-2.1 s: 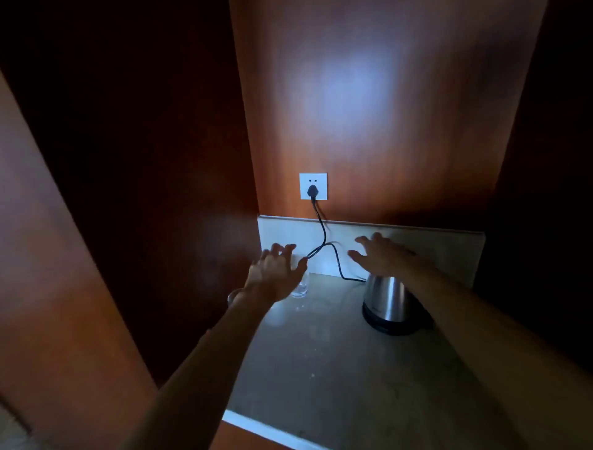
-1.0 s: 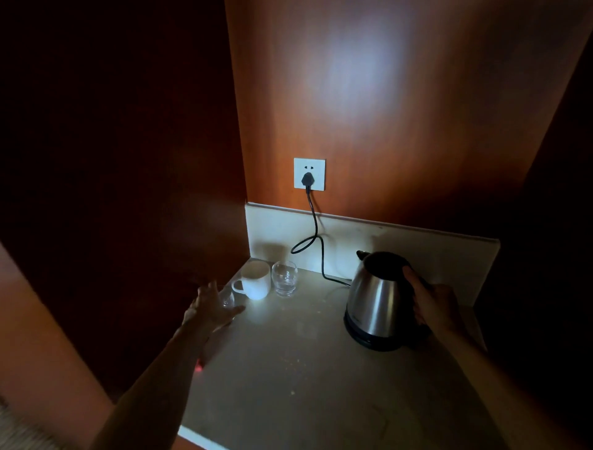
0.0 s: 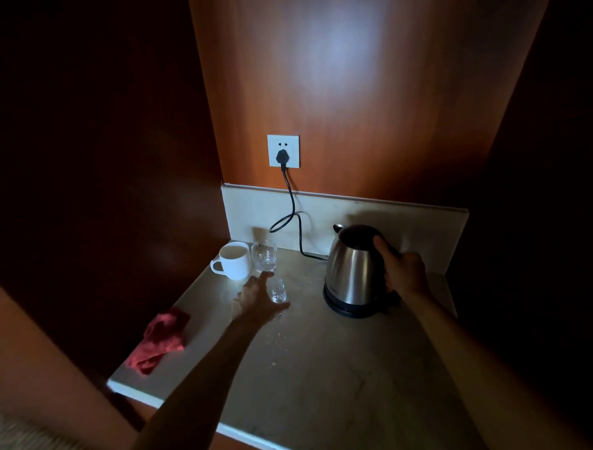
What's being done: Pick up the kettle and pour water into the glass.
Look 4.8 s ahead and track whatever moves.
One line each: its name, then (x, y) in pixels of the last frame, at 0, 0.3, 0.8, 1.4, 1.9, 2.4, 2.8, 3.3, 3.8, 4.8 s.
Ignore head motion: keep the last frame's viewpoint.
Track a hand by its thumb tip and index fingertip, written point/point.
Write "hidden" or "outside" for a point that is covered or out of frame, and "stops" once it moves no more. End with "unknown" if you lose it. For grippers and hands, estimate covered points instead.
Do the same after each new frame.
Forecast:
stainless steel electric kettle: (355, 269) (354, 269) (353, 270) (350, 271) (346, 277) (330, 301) (328, 309) (327, 305) (325, 301) (323, 297)
clear drinking glass: (273, 291) (276, 299) (273, 303) (276, 301) (273, 303) stops
left hand: (292, 305)/(273, 275) (296, 317)/(270, 274) (288, 321)/(265, 292) (291, 319)/(273, 289) (286, 321)/(275, 284) (281, 323)/(276, 287) stops
right hand: (373, 238)/(382, 272) (374, 240)/(383, 273) (375, 240)/(386, 274) (370, 236)/(380, 262) (366, 218)/(378, 251) (319, 244)/(349, 263) (306, 256)/(340, 267) (299, 257)/(332, 268) (291, 255)/(331, 262) (283, 254)/(327, 259)

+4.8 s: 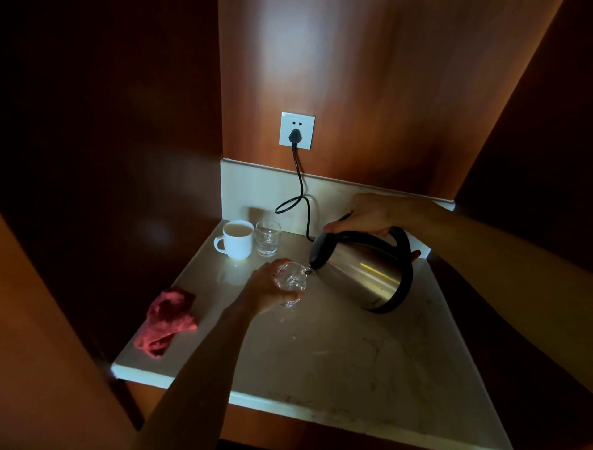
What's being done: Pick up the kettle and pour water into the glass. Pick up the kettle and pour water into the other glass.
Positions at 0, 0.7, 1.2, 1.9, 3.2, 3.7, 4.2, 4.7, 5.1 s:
stainless steel electric kettle: (360, 269) (360, 267) (359, 268) (360, 283) (374, 249) stops
clear drinking glass: (290, 280) (291, 279) (290, 281) (290, 281) (292, 280) (279, 271) (215, 262) (210, 266) (210, 266)
left hand: (304, 300)/(293, 262) (302, 299)/(293, 263) (304, 300)/(293, 260) (304, 300)/(292, 263) (306, 301)/(294, 264) (295, 285)/(277, 254) (233, 264)/(208, 251) (242, 253)/(215, 229) (288, 242)/(260, 220)
right hand: (322, 228)/(358, 235) (320, 226)/(359, 230) (319, 226)/(360, 231) (342, 231)/(374, 249) (406, 221)/(407, 243) (403, 219)/(399, 249) (399, 223)/(397, 239) (401, 223)/(400, 248) (399, 224)/(394, 241)

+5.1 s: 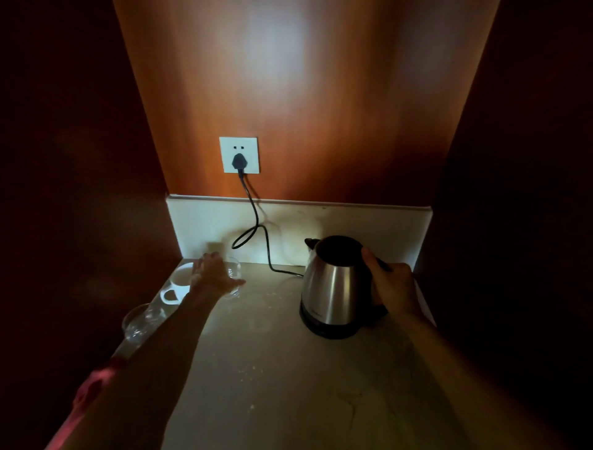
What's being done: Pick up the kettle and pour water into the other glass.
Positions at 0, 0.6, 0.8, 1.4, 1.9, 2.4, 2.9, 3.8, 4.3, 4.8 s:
stainless steel electric kettle: (334, 284) (337, 285) (336, 286) (337, 286) (337, 287) (335, 286) (321, 296) (311, 332) (315, 328) (313, 328)
clear drinking glass: (229, 276) (247, 300) (248, 322) (244, 339) (246, 336) (246, 333) (241, 338) (240, 339) stops
left hand: (248, 281)/(216, 260) (263, 316)/(239, 282) (265, 340)/(239, 301) (269, 356)/(221, 316) (273, 352)/(227, 323) (266, 352)/(235, 321) (256, 362)/(236, 320) (254, 362)/(237, 320) (253, 363)/(237, 322) (252, 365)/(238, 326)
right hand: (363, 251)/(362, 271) (364, 250)/(365, 267) (364, 250)/(365, 271) (364, 250)/(371, 281) (364, 250)/(364, 268) (358, 247)/(362, 259) (335, 239)/(349, 267) (285, 275)/(320, 287) (279, 278)/(317, 280) (277, 276)/(316, 278)

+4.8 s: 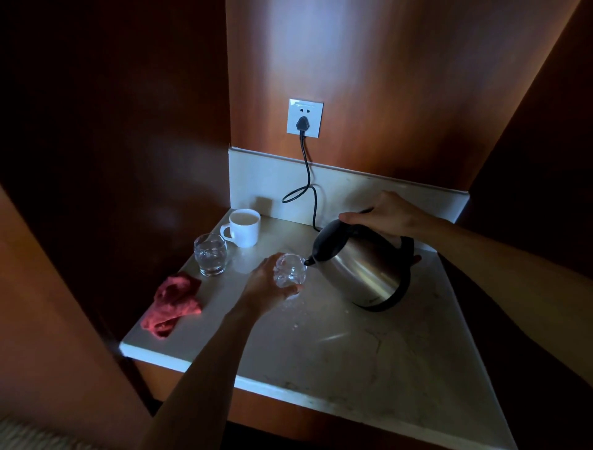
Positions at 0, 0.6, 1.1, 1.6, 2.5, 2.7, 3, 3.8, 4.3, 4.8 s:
stainless steel electric kettle: (361, 264) (359, 261) (359, 259) (358, 257) (357, 255) (358, 256) (357, 255) (356, 252) stops
right hand: (341, 216)/(367, 228) (330, 216)/(366, 223) (324, 217)/(362, 221) (323, 217)/(363, 219) (319, 218)/(358, 216) (319, 217)/(359, 215) (318, 218)/(357, 214) (314, 217)/(355, 213) (313, 217)/(352, 211) (309, 217)/(349, 209)

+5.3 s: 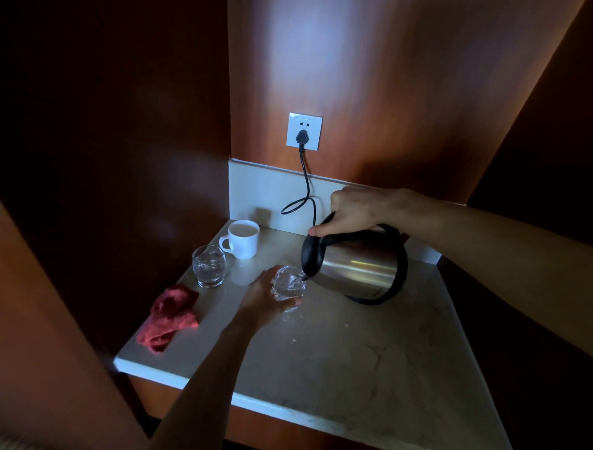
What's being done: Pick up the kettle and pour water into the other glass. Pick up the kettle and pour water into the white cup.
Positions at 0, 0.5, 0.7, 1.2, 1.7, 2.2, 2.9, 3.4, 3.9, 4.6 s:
stainless steel electric kettle: (354, 264) (356, 269) (359, 274) (367, 247) (376, 255) stops
clear drinking glass: (289, 285) (288, 285) (289, 285) (290, 286) (288, 284) (287, 284) (287, 284) (247, 269) stops
left hand: (304, 304)/(294, 267) (301, 305)/(292, 272) (304, 304)/(295, 269) (303, 305)/(291, 272) (297, 305)/(287, 271) (301, 305)/(289, 272) (303, 305)/(287, 274) (269, 277)/(236, 258) (277, 272)/(232, 257) (270, 240)/(234, 220)
right hand: (310, 231)/(351, 224) (317, 230)/(358, 227) (325, 228)/(364, 233) (391, 203)/(398, 236) (410, 223)/(407, 254) (408, 229)/(403, 259) (406, 228)/(406, 260) (409, 227)/(400, 252) (409, 229)/(403, 259) (406, 229)/(409, 263)

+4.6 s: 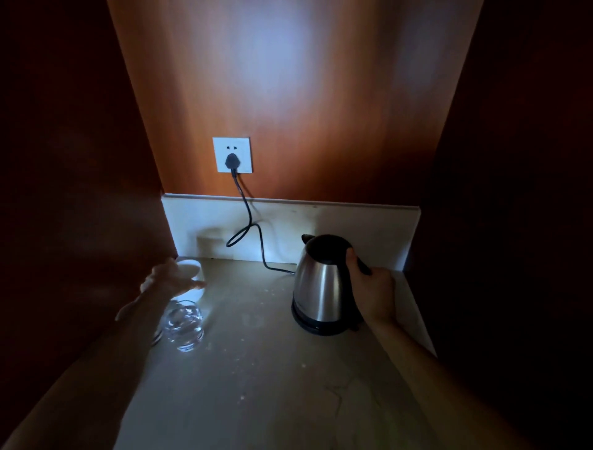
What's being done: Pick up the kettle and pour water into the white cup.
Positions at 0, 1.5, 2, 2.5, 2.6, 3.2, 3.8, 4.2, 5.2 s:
stainless steel electric kettle: (323, 283) (327, 287) (327, 287) (306, 277) (301, 288) (328, 338) (333, 355) (329, 353) (325, 339)
white ceramic cup: (188, 279) (256, 343) stops
left hand: (211, 281)/(171, 264) (278, 364)/(232, 318) (274, 376)/(238, 338) (274, 377)/(243, 335) (274, 378)/(244, 336) (271, 377)/(241, 334) (268, 377)/(239, 333) stops
right hand: (350, 251)/(357, 289) (352, 250)/(353, 271) (352, 252)/(353, 272) (335, 219)/(347, 256) (323, 225)/(336, 256) (302, 268)/(341, 282) (299, 293)/(338, 302) (280, 300)/(323, 297) (260, 296)/(325, 282)

